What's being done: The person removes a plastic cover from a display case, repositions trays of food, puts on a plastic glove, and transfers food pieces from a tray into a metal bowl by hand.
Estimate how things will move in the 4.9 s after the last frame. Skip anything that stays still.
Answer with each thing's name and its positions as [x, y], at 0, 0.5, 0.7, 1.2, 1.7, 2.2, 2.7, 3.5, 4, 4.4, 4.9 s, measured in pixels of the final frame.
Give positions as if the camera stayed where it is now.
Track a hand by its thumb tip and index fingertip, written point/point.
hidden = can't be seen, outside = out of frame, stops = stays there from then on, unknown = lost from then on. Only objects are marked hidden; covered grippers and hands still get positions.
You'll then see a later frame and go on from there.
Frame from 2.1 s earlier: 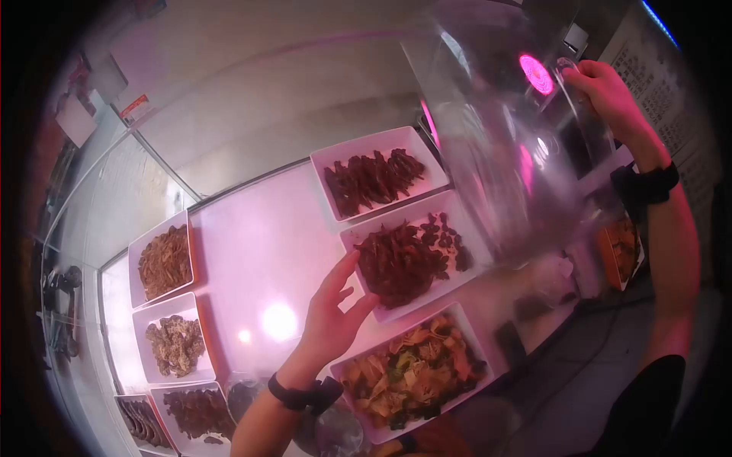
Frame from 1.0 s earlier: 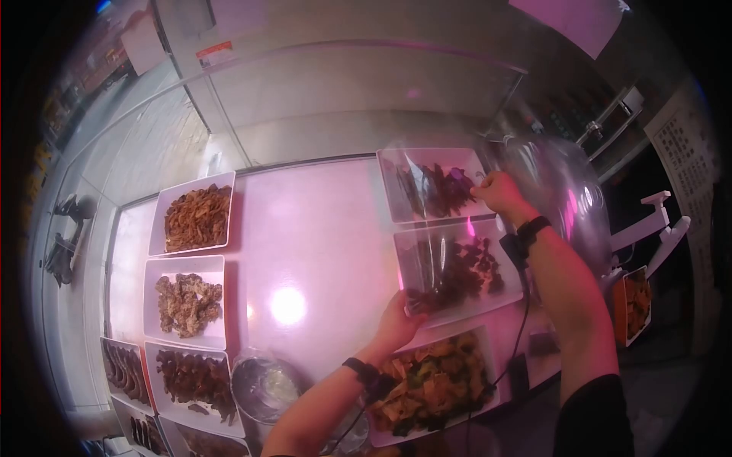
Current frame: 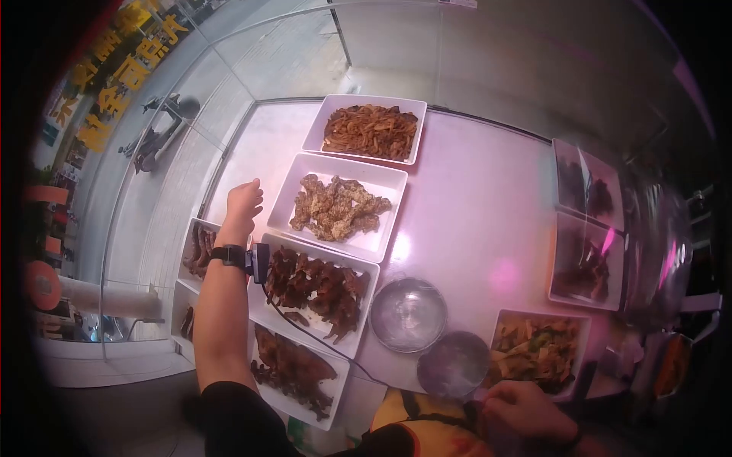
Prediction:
white tray of sesame-coated meat: [339, 207] [340, 208] [345, 208] [394, 215] [459, 215] [476, 229] [475, 232] [481, 216] [492, 188] [498, 165] [497, 158]
left hand: [258, 180]/[257, 185] [278, 202]/[281, 199] [281, 208]/[285, 200] [335, 206]/[338, 201] [377, 197]/[381, 191] [392, 220]/[397, 209] [399, 218]/[403, 208] [421, 222]/[424, 230] [434, 207]/[436, 201] [440, 174]/[441, 174] [441, 167]/[439, 166]
right hand: [489, 403]/[485, 403] [416, 280]/[420, 269] [421, 246]/[427, 240] [448, 248]/[448, 238] [536, 243]/[537, 230] [559, 253]/[547, 244] [547, 260]/[540, 250] [522, 268]/[513, 276] [523, 240]/[517, 240] [534, 214]/[532, 211] [533, 204]/[532, 205]

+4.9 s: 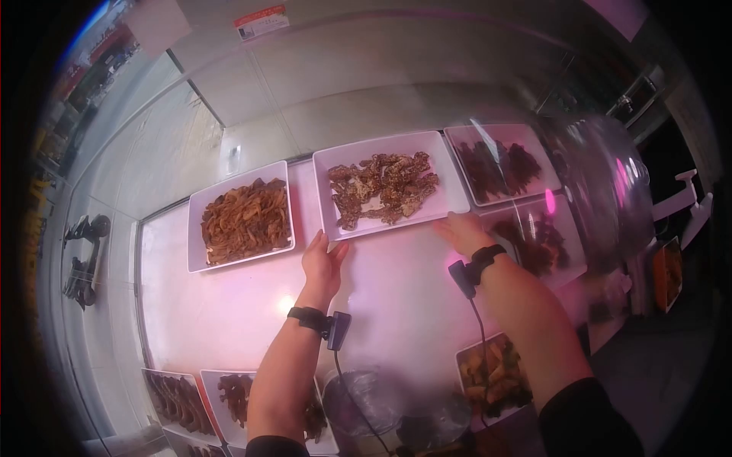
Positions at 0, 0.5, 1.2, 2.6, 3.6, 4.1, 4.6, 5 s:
white tray of brown food strips: [244, 218] [244, 218] [242, 220] [258, 294] [354, 299] [402, 287] [409, 284] [412, 284]
left hand: [324, 235]/[325, 230] [316, 270]/[325, 251] [241, 276]/[239, 256] [185, 318]/[179, 310] [292, 344]/[292, 340] [340, 336]/[339, 333] [348, 329]/[344, 329] [349, 331]/[346, 329]
right hand: [448, 216]/[447, 214] [420, 270]/[415, 268] [335, 309]/[333, 293] [316, 332]/[324, 335] [440, 330]/[440, 327] [477, 309]/[476, 309] [480, 303]/[479, 304] [480, 317]/[477, 317]

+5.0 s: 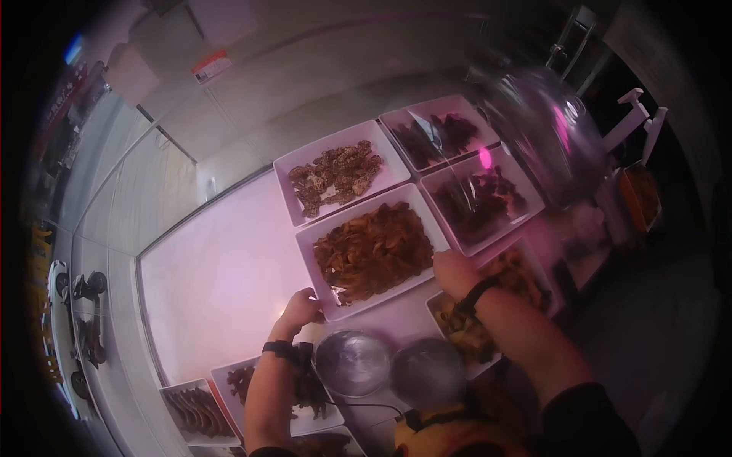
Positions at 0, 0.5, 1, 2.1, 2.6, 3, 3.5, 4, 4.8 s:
left hand: [326, 301]/[324, 301] [276, 331]/[274, 306] outside [456, 386]/[454, 384] [508, 410]/[500, 406] [532, 379]/[531, 363] [400, 359]/[354, 355] [384, 358]/[352, 339] [352, 386]/[354, 382]
right hand: [441, 266]/[440, 268] [555, 310]/[551, 303] [581, 300]/[578, 299] [592, 265]/[590, 256] [597, 217]/[597, 211] [601, 269]/[584, 240] [381, 334]/[420, 277] [393, 250]/[376, 246] [389, 233]/[386, 218]

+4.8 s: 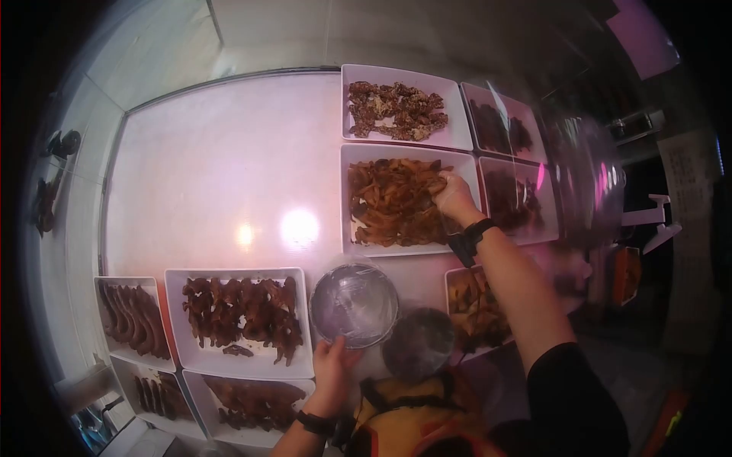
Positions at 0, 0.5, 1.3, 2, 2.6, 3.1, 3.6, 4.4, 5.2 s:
handful of brown food strips: [430, 189] [470, 158] [585, 217] [410, 323] stops
handful of brown food strips: hidden hidden hidden hidden hidden [394, 189] [420, 174] [423, 182] [477, 166]
left hand: [340, 338]/[338, 334] [384, 355]/[380, 354] [387, 346]/[381, 343] [379, 355]/[378, 340] [374, 351]/[371, 337] [371, 345]/[369, 330] [367, 342]/[367, 327] stops
right hand: [432, 191]/[433, 176] [463, 171]/[466, 152] [587, 226]/[585, 190] [415, 336]/[426, 305] [386, 222]/[384, 173] [411, 207]/[397, 185] [417, 193]/[420, 152] [430, 194]/[429, 174] [471, 169]/[475, 145]

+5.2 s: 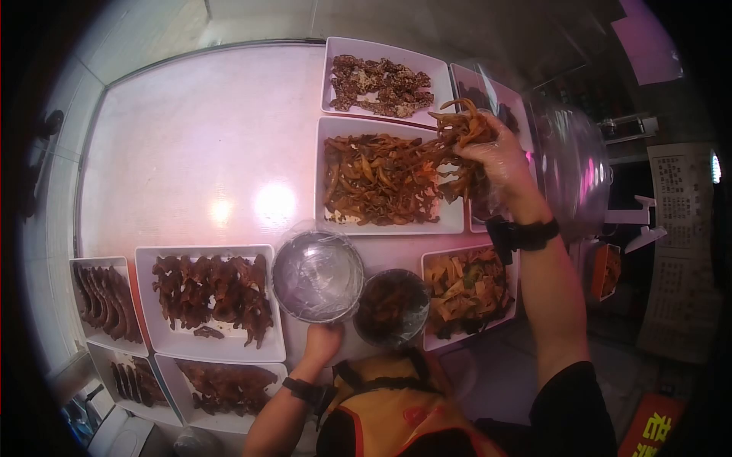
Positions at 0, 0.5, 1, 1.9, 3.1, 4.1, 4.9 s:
handful of brown food strips: [462, 146] [435, 163] [487, 141] [624, 292] [391, 307] stops
handful of brown food strips: hidden hidden hidden hidden hidden [387, 173] [508, 175]
right hand: [456, 147]/[462, 123] [426, 156]/[437, 140] [490, 126]/[495, 108] [631, 305]/[648, 259] [357, 184]/[356, 152] [399, 191]/[393, 173] [515, 180]/[518, 162]

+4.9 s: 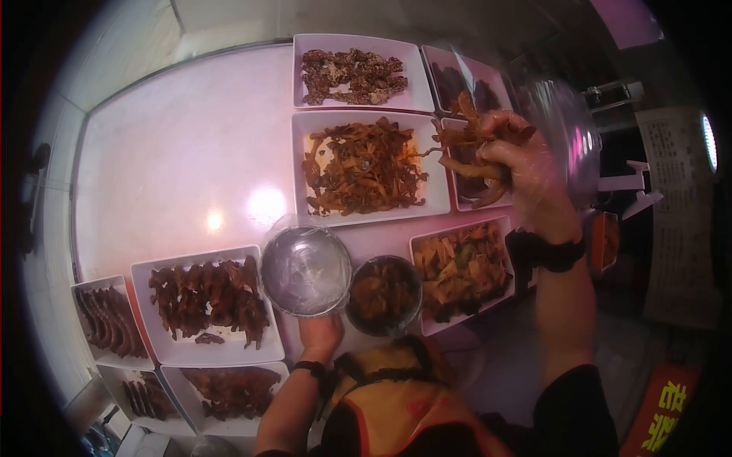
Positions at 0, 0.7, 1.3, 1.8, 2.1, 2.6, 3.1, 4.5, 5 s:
handful of brown food strips: [480, 146] [379, 294] stops
right hand: [487, 150]/[489, 131] [391, 317]/[388, 286] [385, 327]/[386, 326] [373, 324]/[373, 322] [385, 254]/[387, 247] [353, 181]/[347, 156] [328, 189]/[312, 165] [324, 149]/[319, 144] [418, 187]/[403, 174]

